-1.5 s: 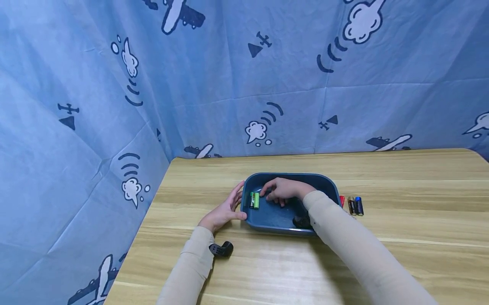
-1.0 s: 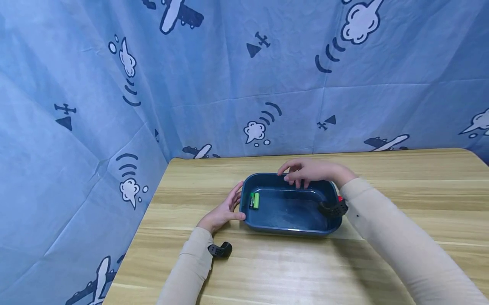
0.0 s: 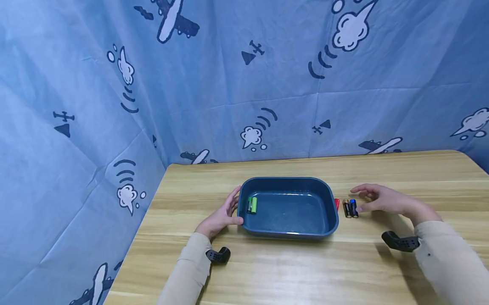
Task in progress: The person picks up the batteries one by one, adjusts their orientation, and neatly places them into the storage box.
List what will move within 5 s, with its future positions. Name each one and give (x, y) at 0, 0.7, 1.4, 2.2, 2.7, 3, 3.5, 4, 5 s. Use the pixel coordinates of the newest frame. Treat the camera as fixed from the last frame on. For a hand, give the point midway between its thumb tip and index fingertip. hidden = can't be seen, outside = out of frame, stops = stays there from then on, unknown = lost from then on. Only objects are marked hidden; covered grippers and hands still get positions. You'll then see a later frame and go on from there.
blue and black battery: (354, 208) (354, 208) (354, 208) (358, 198) (353, 190) (350, 186) (345, 183) (340, 181) (322, 174)
right hand: (363, 200) (360, 208) (359, 209) (363, 199) (359, 191) (356, 187) unknown

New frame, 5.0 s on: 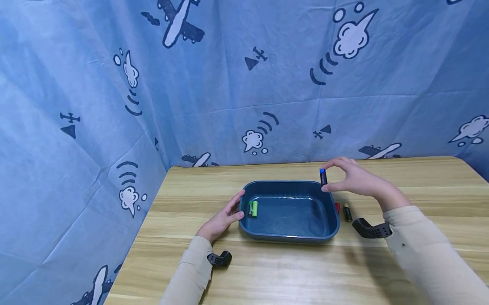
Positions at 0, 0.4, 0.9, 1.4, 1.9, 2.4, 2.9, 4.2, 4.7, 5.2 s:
blue and black battery: (323, 177) (316, 176) (306, 177) (298, 177) (290, 178) (286, 179) (281, 179) (269, 188) (266, 192) (264, 193)
right hand: (330, 180) (322, 178) (313, 180) (305, 179) (297, 180) (293, 180) (289, 182) (276, 189) (275, 193) (271, 195)

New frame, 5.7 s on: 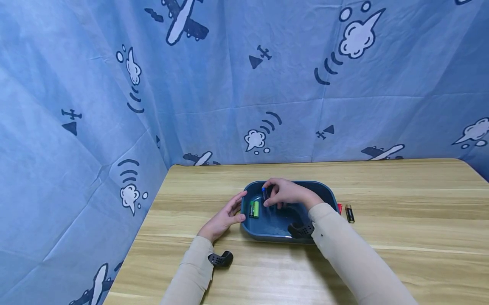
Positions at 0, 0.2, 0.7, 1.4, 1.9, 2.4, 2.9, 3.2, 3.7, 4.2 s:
blue and black battery: (265, 195) (263, 200) (264, 206) (264, 207) (264, 208) (265, 208) (262, 210) stops
right hand: (272, 196) (270, 201) (271, 207) (271, 209) (271, 209) (273, 207) (270, 206) (270, 206) (290, 183) (353, 189)

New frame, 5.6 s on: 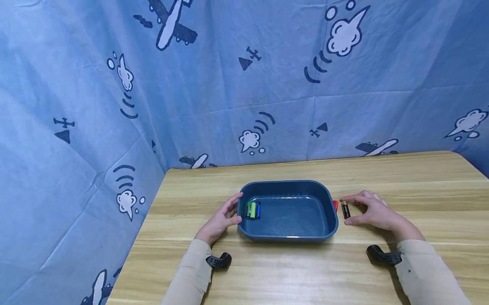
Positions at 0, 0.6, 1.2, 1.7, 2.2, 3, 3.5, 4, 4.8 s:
black and gold battery: (345, 209) (347, 205) (352, 193) (348, 184) (335, 177) (316, 173) (307, 172) (296, 171) (278, 177)
right hand: (351, 210) (353, 206) (359, 195) (354, 185) (342, 179) (322, 175) (313, 174) (302, 173) (284, 179)

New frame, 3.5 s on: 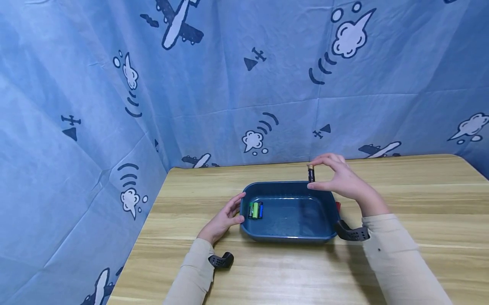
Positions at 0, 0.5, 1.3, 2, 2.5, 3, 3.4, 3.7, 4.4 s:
black and gold battery: (311, 173) (300, 172) (281, 178) (273, 184) (269, 193) (270, 201) (270, 206) stops
right hand: (317, 175) (306, 174) (287, 179) (278, 185) (274, 194) (275, 202) (276, 206) stops

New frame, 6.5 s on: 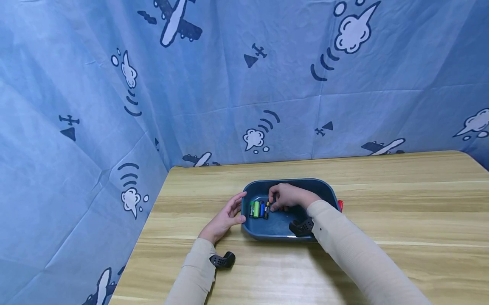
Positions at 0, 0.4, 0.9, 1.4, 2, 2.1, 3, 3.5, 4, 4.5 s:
red battery: (341, 205) (341, 205) (341, 205) (341, 205) (341, 205) (341, 205) (350, 198) (345, 188) (333, 177) (321, 174)
right hand: (279, 206) (280, 212) (280, 208) (282, 197) (344, 194) (348, 203) (355, 200) (353, 190) (340, 179) (329, 178)

